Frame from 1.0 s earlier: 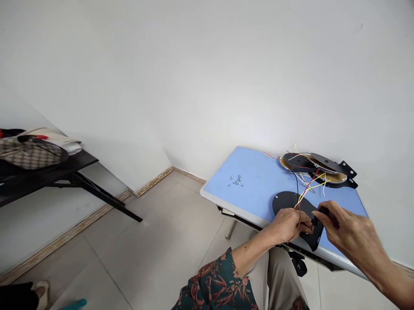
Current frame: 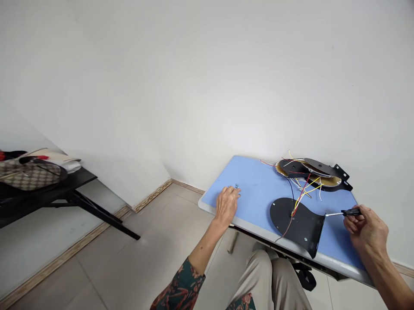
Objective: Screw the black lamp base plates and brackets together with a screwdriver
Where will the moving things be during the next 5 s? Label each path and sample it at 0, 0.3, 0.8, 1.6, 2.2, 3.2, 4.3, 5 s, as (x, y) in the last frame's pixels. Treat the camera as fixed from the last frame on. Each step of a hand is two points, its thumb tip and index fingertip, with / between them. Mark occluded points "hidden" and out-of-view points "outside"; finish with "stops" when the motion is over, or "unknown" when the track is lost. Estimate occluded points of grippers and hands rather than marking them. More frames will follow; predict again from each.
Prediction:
black-handled screwdriver: (346, 213) (348, 216) (332, 220) (291, 221) (286, 225) (285, 211) (281, 213) (277, 211)
black lamp base plate with wires: (296, 222) (296, 222) (296, 222) (296, 222) (296, 222) (296, 222) (291, 215) (291, 215)
small silver screw: hidden hidden (258, 207) (270, 221) (271, 222) (279, 223) stops
left hand: (236, 195)/(241, 191) (236, 195)/(240, 196) (256, 207)/(258, 209) (266, 218)/(270, 223) (267, 220)/(272, 222) (274, 223)/(279, 225) (272, 222)/(279, 224) (277, 220)/(280, 228)
right hand: (355, 203)/(356, 211) (360, 203)/(358, 212) (356, 213)/(352, 217) (303, 222)/(301, 219) (290, 232)/(287, 226) (284, 209)/(282, 208) (287, 210)/(279, 210) (281, 208)/(276, 208)

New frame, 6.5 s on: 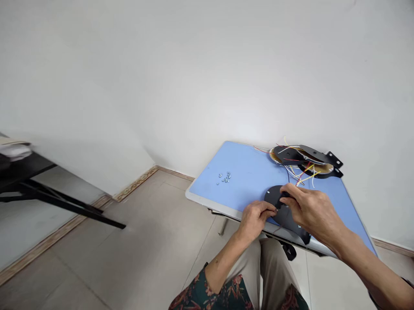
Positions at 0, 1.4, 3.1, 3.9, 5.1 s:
black-handled screwdriver: (281, 199) (280, 200) (277, 198) hidden (335, 186)
left hand: (272, 210)/(277, 213) (273, 211)/(278, 213) (272, 210)/(278, 213) (213, 184)/(215, 178) (299, 194)/(302, 197)
right hand: (284, 194)/(282, 197) (281, 198)/(278, 195) (276, 196)/(275, 196) unknown

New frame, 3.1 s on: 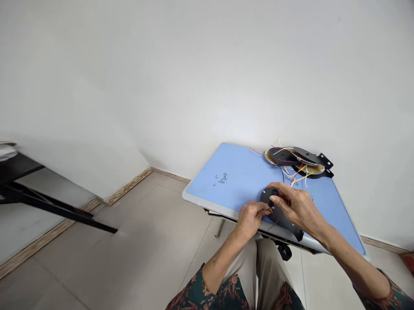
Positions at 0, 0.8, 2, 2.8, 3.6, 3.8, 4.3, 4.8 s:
black-handled screwdriver: (273, 197) hidden (327, 186) (325, 189) (323, 190) (323, 190) (323, 190) (331, 200)
small silver screw: hidden hidden (297, 192) hidden (305, 208) (304, 209) (303, 206) (303, 202)
left hand: (269, 209)/(274, 212) (211, 184)/(213, 179) (294, 193)/(296, 196) (302, 202)/(305, 206) (300, 202)/(305, 204) (299, 201)/(304, 204) (297, 203)/(301, 209) (296, 197)/(301, 202)

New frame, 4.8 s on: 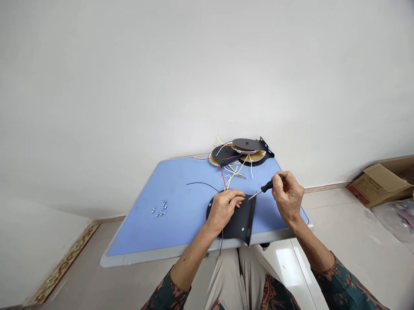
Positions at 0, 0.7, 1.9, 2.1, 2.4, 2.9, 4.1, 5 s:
black-handled screwdriver: (265, 188) (261, 188) (261, 190) (262, 190) (262, 191) (263, 195) stops
right hand: (275, 176)/(273, 182) (269, 178)/(268, 183) (265, 182)/(265, 185) (267, 183)/(266, 186) (267, 184)/(266, 186) (270, 192)/(270, 193) (268, 189)/(270, 191) (271, 193)/(273, 195)

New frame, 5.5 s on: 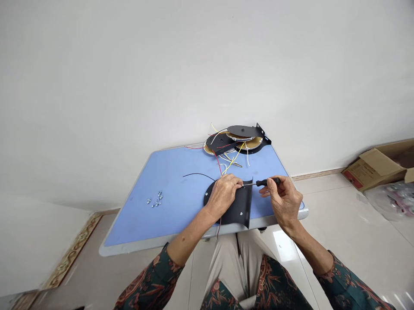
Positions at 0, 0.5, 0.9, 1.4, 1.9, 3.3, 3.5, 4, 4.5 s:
black-handled screwdriver: (261, 183) (257, 179) (253, 174) (244, 169) (244, 172) (247, 169) (245, 173) stops
left hand: (239, 183)/(243, 186) (242, 184)/(246, 187) (241, 184)/(246, 187) (242, 183)/(245, 184) (243, 183)/(247, 186) (245, 185)/(249, 187) (246, 185)/(247, 187) (247, 185)/(247, 187) (247, 183)/(251, 178)
right hand: (268, 180)/(269, 181) (260, 173)/(262, 175) (251, 169)/(256, 172) (237, 168)/(244, 171) (239, 170)/(244, 172) (242, 167)/(245, 167) (244, 169)/(240, 169) (244, 167)/(244, 167) (242, 166)/(251, 171)

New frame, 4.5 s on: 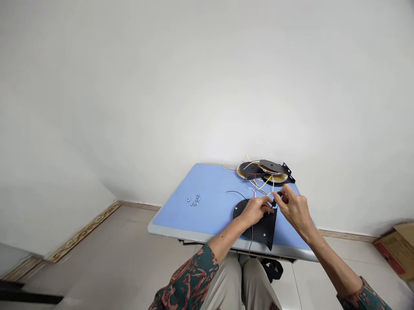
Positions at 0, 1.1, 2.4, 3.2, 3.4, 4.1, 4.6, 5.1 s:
black-handled screwdriver: (276, 200) (272, 198) (286, 189) (252, 192) (258, 189) (264, 190) stops
small silver screw: hidden hidden (189, 203) (220, 196) (240, 194) (254, 200) stops
left hand: (272, 210)/(276, 207) (274, 210)/(274, 211) (189, 201)/(190, 199) (219, 195)/(218, 197) (240, 193)/(240, 193) (252, 198)/(256, 201) (250, 196)/(257, 196) (250, 197)/(257, 194)
right hand: (276, 192)/(280, 198) (271, 192)/(272, 193) (294, 177)/(293, 180) (256, 183)/(255, 184) (254, 184)/(254, 185) (265, 182)/(265, 184) stops

